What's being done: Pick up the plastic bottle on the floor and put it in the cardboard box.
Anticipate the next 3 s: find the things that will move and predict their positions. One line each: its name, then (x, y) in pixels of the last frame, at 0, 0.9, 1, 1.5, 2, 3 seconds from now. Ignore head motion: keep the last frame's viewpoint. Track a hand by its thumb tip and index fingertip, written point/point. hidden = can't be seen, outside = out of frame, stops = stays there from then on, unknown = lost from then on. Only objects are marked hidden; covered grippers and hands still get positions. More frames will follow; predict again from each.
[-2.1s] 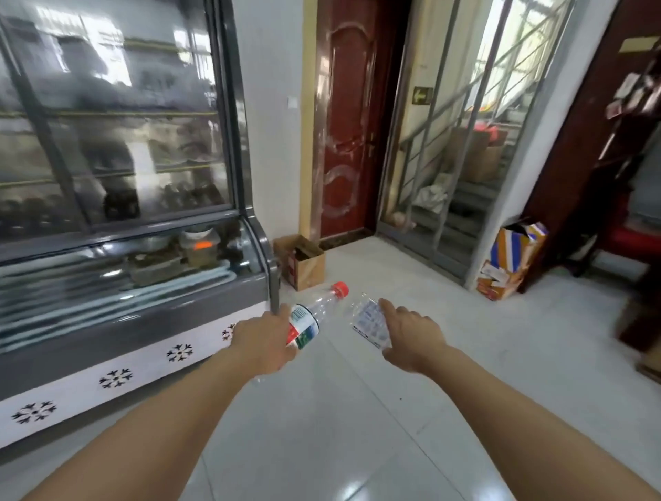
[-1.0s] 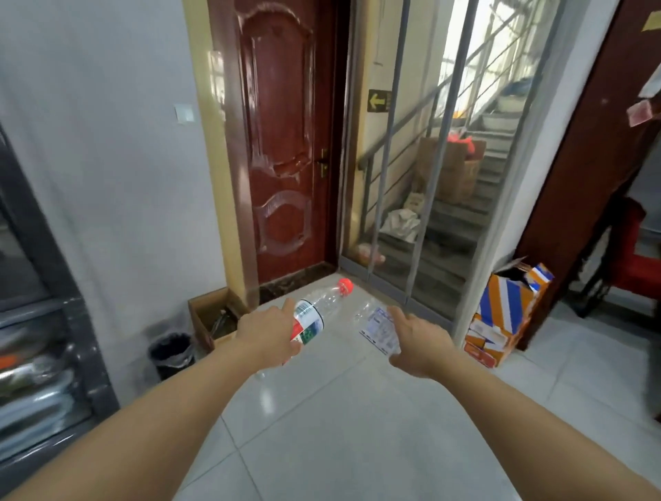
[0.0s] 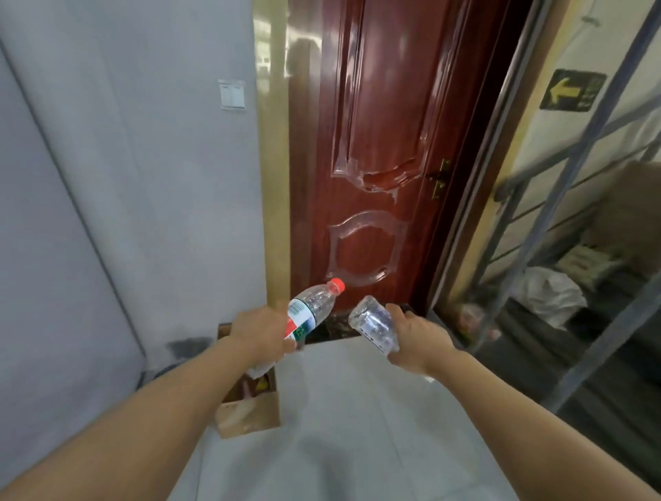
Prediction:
clear plastic bottle with red cap and red-white label: (297, 321) (241, 280) (238, 280) (231, 307) (249, 349) (247, 370)
clear plastic bottle with blue-white label: (381, 331) (282, 258) (274, 256) (240, 280) (247, 324) (249, 351)
left hand: (296, 335)/(287, 302) (246, 284)/(224, 273) (242, 283)/(221, 275) (239, 305)/(218, 311) (256, 346)/(244, 356) (253, 367)/(240, 375)
right hand: (390, 348)/(389, 309) (292, 261)/(278, 248) (283, 259)/(268, 248) (250, 280)/(232, 276) (256, 323)/(242, 321) (257, 352)/(242, 352)

